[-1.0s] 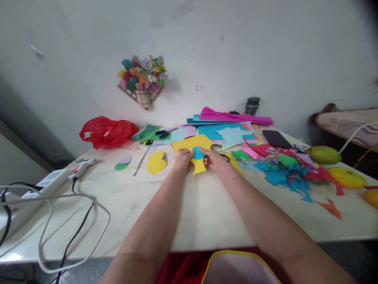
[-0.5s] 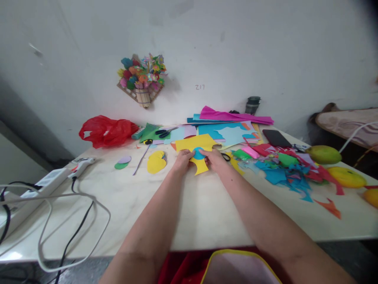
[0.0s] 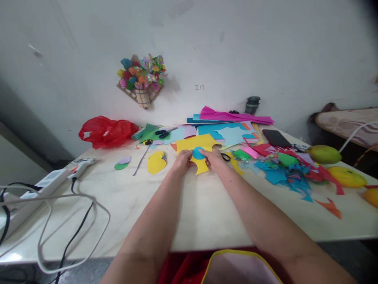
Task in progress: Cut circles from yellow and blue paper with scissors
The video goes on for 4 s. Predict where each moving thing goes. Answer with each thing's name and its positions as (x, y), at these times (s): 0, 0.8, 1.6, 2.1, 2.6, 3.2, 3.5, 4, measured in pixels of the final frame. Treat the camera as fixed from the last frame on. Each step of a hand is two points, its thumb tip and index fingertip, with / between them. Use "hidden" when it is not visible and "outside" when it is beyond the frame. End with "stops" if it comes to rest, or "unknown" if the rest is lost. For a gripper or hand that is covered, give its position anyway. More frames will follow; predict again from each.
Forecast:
left hand: (196, 148)/(189, 155) (200, 153)/(191, 156) (201, 154)/(191, 157) (201, 154)/(191, 158) (200, 154)/(190, 158) (200, 153)/(191, 157) (201, 153)/(191, 157) (199, 149)/(192, 154)

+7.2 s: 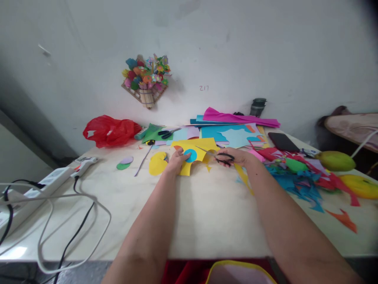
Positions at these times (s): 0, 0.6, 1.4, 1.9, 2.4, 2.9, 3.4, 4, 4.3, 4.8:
large yellow paper sheet: hidden (196, 149) (196, 149) (195, 149) (195, 149) (195, 148) (196, 147) (207, 154) stops
right hand: (215, 160)/(220, 162) (214, 159)/(215, 159) (210, 161)/(210, 161) (213, 162)/(211, 159) (215, 162)/(220, 162) (213, 162)/(211, 156) (207, 163)/(211, 162) (210, 163)/(211, 161) (207, 164)/(208, 161) (209, 150)/(207, 154)

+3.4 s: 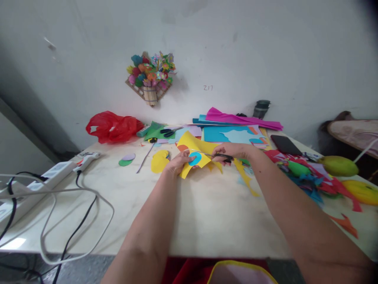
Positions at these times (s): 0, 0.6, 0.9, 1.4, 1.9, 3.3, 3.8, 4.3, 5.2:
large yellow paper sheet: (201, 146) (212, 153) stops
blue paper circle: (195, 159) (195, 159) (195, 160) (195, 160) (195, 149) (189, 148) stops
black-handled scissors: (215, 155) (215, 156) (213, 155) (215, 149) (214, 148) (205, 160) (203, 160) stops
small yellow paper piece: hidden (197, 163) (198, 163) (197, 165) (196, 157) (194, 154) stops
left hand: (198, 158)/(197, 154) (197, 159)/(197, 157) (198, 160)/(199, 160) (198, 160)/(194, 162) (198, 145)/(194, 148) (189, 144)/(186, 149) (188, 144)/(185, 150) unknown
right hand: (210, 163)/(213, 162) (213, 163)/(213, 161) (210, 163)/(210, 161) (212, 150)/(210, 154) (202, 147)/(209, 148) (196, 154)/(202, 161) (193, 157)/(201, 165) stops

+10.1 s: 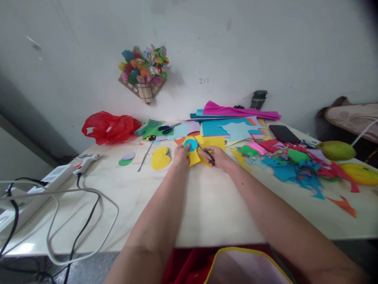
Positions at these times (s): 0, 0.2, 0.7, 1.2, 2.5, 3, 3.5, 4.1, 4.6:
right hand: (198, 152)/(202, 152) (198, 153)/(202, 151) (198, 153)/(203, 151) (199, 155)/(203, 151) (204, 154)/(204, 148) (204, 154)/(205, 148) (204, 155)/(204, 148) stops

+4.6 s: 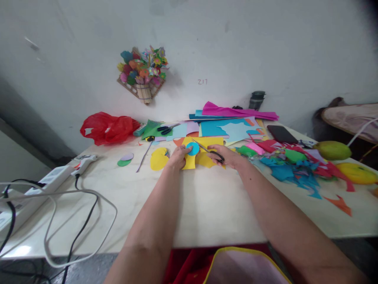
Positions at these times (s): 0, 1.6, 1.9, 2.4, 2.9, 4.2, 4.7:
left hand: (196, 146)/(191, 146) (196, 150)/(193, 150) (197, 151)/(194, 150) (195, 151)/(195, 151) (197, 152)/(196, 153) stops

